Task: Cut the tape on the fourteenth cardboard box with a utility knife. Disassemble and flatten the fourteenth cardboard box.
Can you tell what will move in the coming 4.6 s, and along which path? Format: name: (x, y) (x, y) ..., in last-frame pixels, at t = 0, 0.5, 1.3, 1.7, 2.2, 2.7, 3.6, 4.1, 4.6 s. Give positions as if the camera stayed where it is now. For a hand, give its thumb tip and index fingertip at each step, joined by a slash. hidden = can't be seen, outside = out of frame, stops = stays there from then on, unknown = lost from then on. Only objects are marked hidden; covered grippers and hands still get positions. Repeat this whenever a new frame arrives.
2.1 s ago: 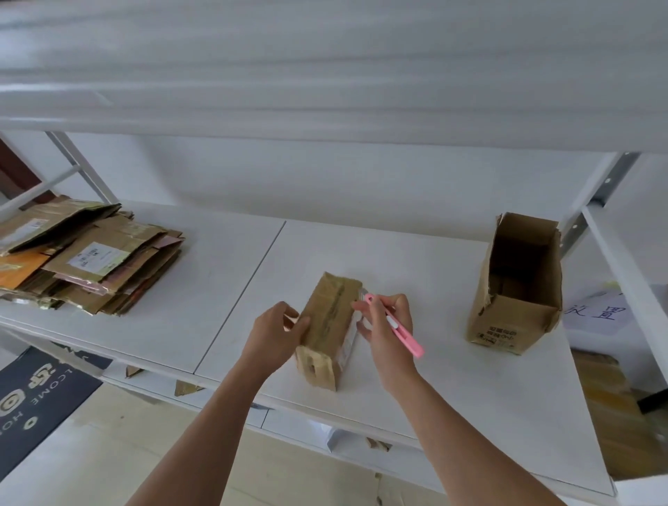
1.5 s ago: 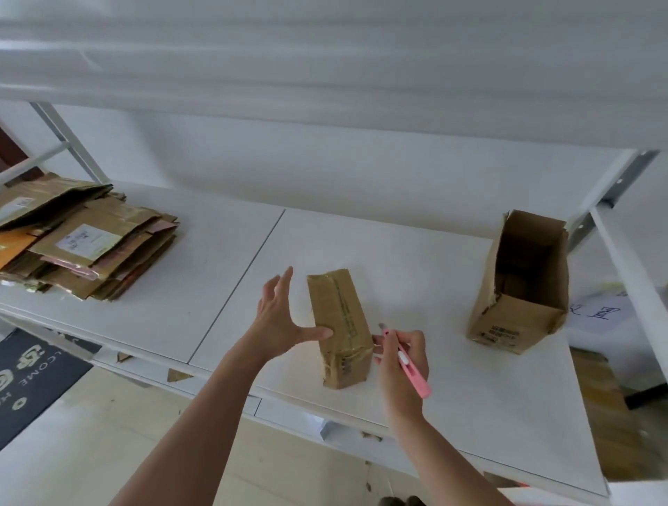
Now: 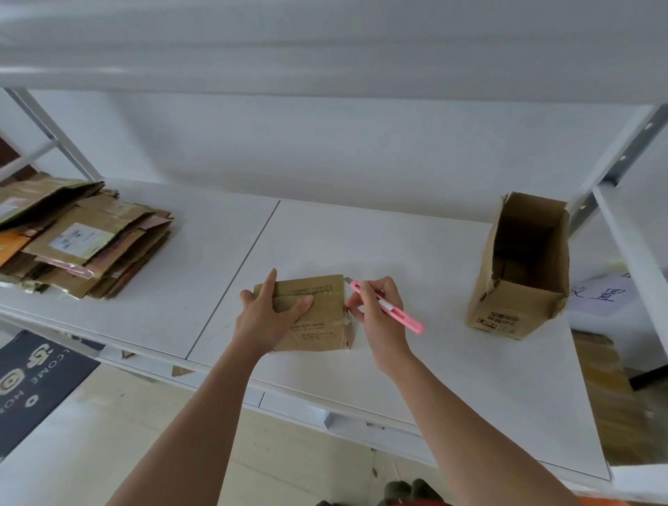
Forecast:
small brown cardboard box: (305, 312) (305, 314) (307, 316) (307, 314) (308, 314) (307, 313) (309, 313) (311, 317) (298, 332)
pink utility knife: (386, 306) (386, 307) (386, 324) (384, 346) (391, 312) (388, 314) (404, 338) (398, 360) (388, 365)
left hand: (311, 295)/(274, 266) (311, 292)/(276, 266) (311, 293)/(286, 279) (309, 290)/(286, 279) (309, 291)/(287, 279) (309, 289)/(287, 280) (310, 291)/(286, 283) (311, 300)/(286, 287) (289, 302)/(237, 268)
right hand: (363, 284)/(364, 294) (361, 290)/(366, 299) (362, 299)/(373, 312) (359, 320)/(366, 332) (369, 292)/(372, 301) (365, 294)/(371, 303) (374, 316)/(381, 329) (419, 346)/(396, 327) (309, 325)/(305, 306)

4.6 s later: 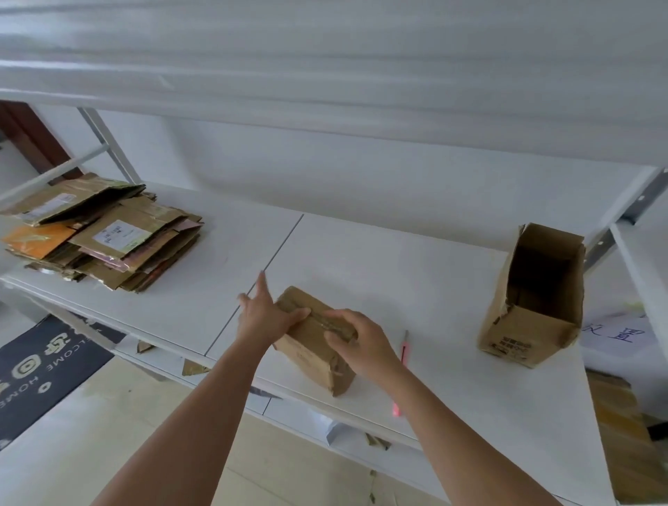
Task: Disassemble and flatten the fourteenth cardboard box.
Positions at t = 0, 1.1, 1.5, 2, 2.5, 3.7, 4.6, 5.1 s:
small brown cardboard box: (315, 338) (300, 328) (305, 327) (312, 328) (307, 300) (296, 321) (304, 331) (316, 335)
left hand: (309, 308)/(263, 272) (291, 321)/(268, 283) (290, 321)/(277, 280) (296, 320)/(285, 279) (293, 308)/(292, 254) (299, 329)/(280, 267) (277, 331)/(282, 326) (282, 318)/(285, 315)
right hand: (327, 332)/(324, 313) (297, 315)/(312, 294) (303, 312)/(317, 292) (310, 313)/(325, 298) (321, 301)/(333, 287) (303, 309)/(301, 269) (321, 319)/(336, 291) (342, 292)/(346, 305)

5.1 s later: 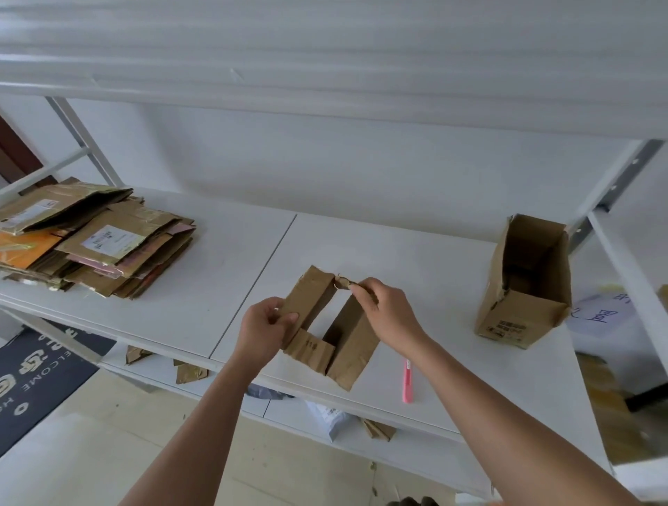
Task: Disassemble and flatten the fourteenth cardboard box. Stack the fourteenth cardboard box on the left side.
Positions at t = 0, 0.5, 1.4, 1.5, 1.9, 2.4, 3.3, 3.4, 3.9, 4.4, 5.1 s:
small brown cardboard box: (330, 328) (337, 303) (305, 352) (305, 351) (303, 352) (292, 337) (232, 338) stops
pink utility knife: (408, 367) (408, 367) (408, 367) (408, 367) (408, 367) (408, 367) (408, 367) (408, 367) (408, 367) (408, 367) (408, 352)
larger brown cardboard box with shipping label: (525, 283) (525, 283) (525, 283) (525, 283) (525, 283) (525, 283) (525, 283) (527, 275) (371, 267) (320, 313) (327, 313)
left hand: (293, 313)/(295, 310) (322, 300)/(258, 275) (265, 378)/(276, 371) (268, 372)/(271, 374) (297, 358)/(279, 331) (311, 354)/(284, 326) (391, 352)/(378, 317) (386, 354)/(372, 319) (315, 286)/(309, 291) (319, 312)/(292, 310) (331, 314)/(313, 314)
right hand: (351, 285)/(355, 298) (387, 272)/(388, 304) (356, 363)/(344, 362) (341, 347)/(339, 338) (316, 355)/(331, 321) (334, 340)/(335, 306) (480, 307)/(512, 294) (495, 305)/(503, 308) (423, 283)/(419, 279) (370, 357)/(358, 369) (421, 353)/(420, 343)

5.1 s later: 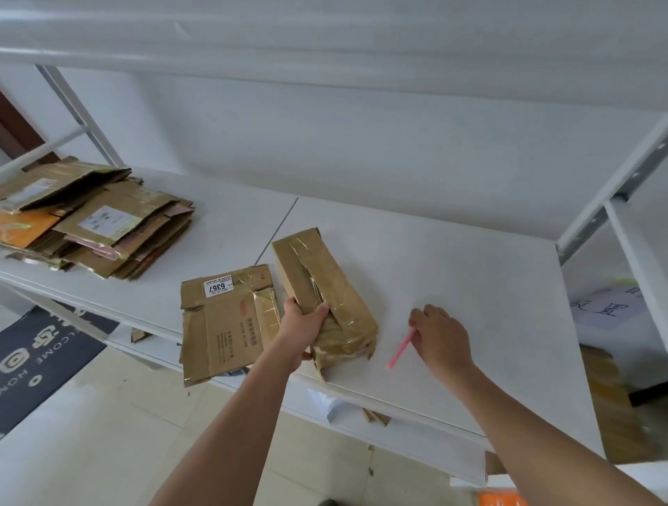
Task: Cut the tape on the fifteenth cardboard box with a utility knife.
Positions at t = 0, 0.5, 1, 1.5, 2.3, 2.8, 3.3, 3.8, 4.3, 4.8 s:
pink utility knife: (405, 342) (329, 251) (323, 253) (313, 254) (328, 271) (342, 302) (362, 327) (386, 360) (430, 337) (427, 322)
left hand: (326, 301)/(308, 301) (324, 299)/(302, 302) (299, 279)/(284, 266) (298, 278)/(284, 264) (297, 277)/(282, 266) (295, 279)/(280, 270) (296, 277)/(283, 268) (298, 277)/(283, 273) (311, 281)/(295, 277) (329, 285)/(322, 261)
right hand: (418, 343)/(417, 334) (305, 240)/(307, 241) (303, 243)/(305, 245) (292, 243)/(295, 246) (301, 263)/(307, 263) (315, 291)/(320, 294) (329, 314)/(334, 316) (354, 336)/(362, 341) (412, 305)/(410, 312) (394, 301)/(394, 302)

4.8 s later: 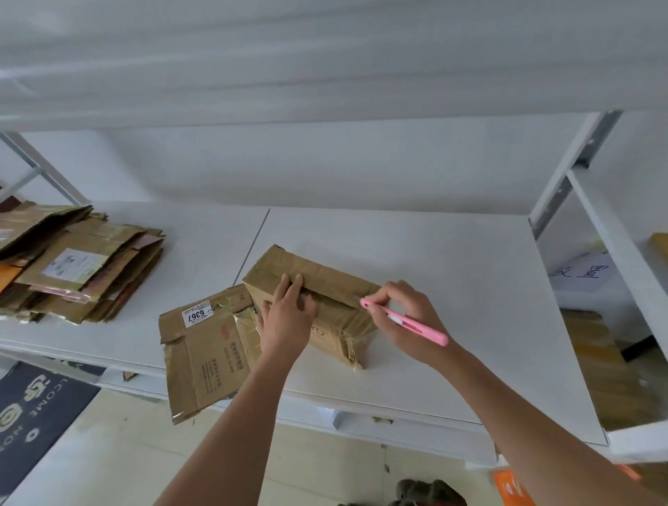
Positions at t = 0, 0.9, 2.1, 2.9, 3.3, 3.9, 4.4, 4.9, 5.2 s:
pink utility knife: (405, 322) (457, 338) (420, 319) (405, 346) (403, 357) (406, 341) (418, 288) (467, 298) (481, 305)
larger brown cardboard box with shipping label: (315, 304) (320, 304) (312, 295) (311, 298) (311, 297) (311, 295) (325, 288) (383, 298) (357, 309)
left hand: (306, 297)/(296, 274) (316, 296)/(301, 274) (334, 304)/(318, 271) (331, 305)/(317, 272) (333, 306)/(318, 271) (289, 281)/(246, 258) (320, 282)/(286, 278) (398, 322)/(351, 255) (328, 307)/(357, 259)
right hand: (370, 305)/(370, 307) (429, 315)/(427, 320) (395, 292)/(394, 296) (384, 314)/(384, 322) (382, 325)/(381, 331) (393, 311)/(394, 318) (408, 264)/(408, 269) (460, 272)/(457, 276) (463, 277)/(461, 281)

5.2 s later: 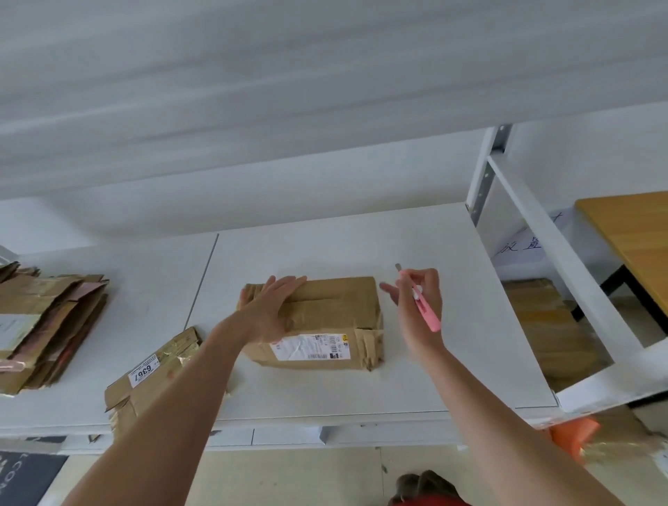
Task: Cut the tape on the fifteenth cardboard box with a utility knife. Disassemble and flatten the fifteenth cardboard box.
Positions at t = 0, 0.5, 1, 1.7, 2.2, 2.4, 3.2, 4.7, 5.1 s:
pink utility knife: (420, 299) (426, 324) (424, 334) (424, 362) (441, 335) (436, 330) (430, 329) stops
larger brown cardboard box with shipping label: (311, 322) (311, 323) (310, 323) (309, 328) (311, 328) (311, 326) (312, 302) (297, 336) (306, 345)
left hand: (282, 326)/(304, 273) (329, 335)/(320, 277) (326, 330)/(319, 276) (326, 332)/(319, 276) (327, 338)/(320, 280) (328, 338)/(321, 279) (275, 316)/(285, 316) (271, 338)/(272, 342) (279, 323)/(272, 329)
right hand: (404, 274)/(403, 278) (395, 299)/(397, 306) (394, 312)/(398, 322) (396, 331)/(400, 342) (428, 317)/(423, 308) (437, 351)/(429, 304) (323, 328)/(318, 311) (304, 325)/(312, 314) (291, 308)/(301, 269)

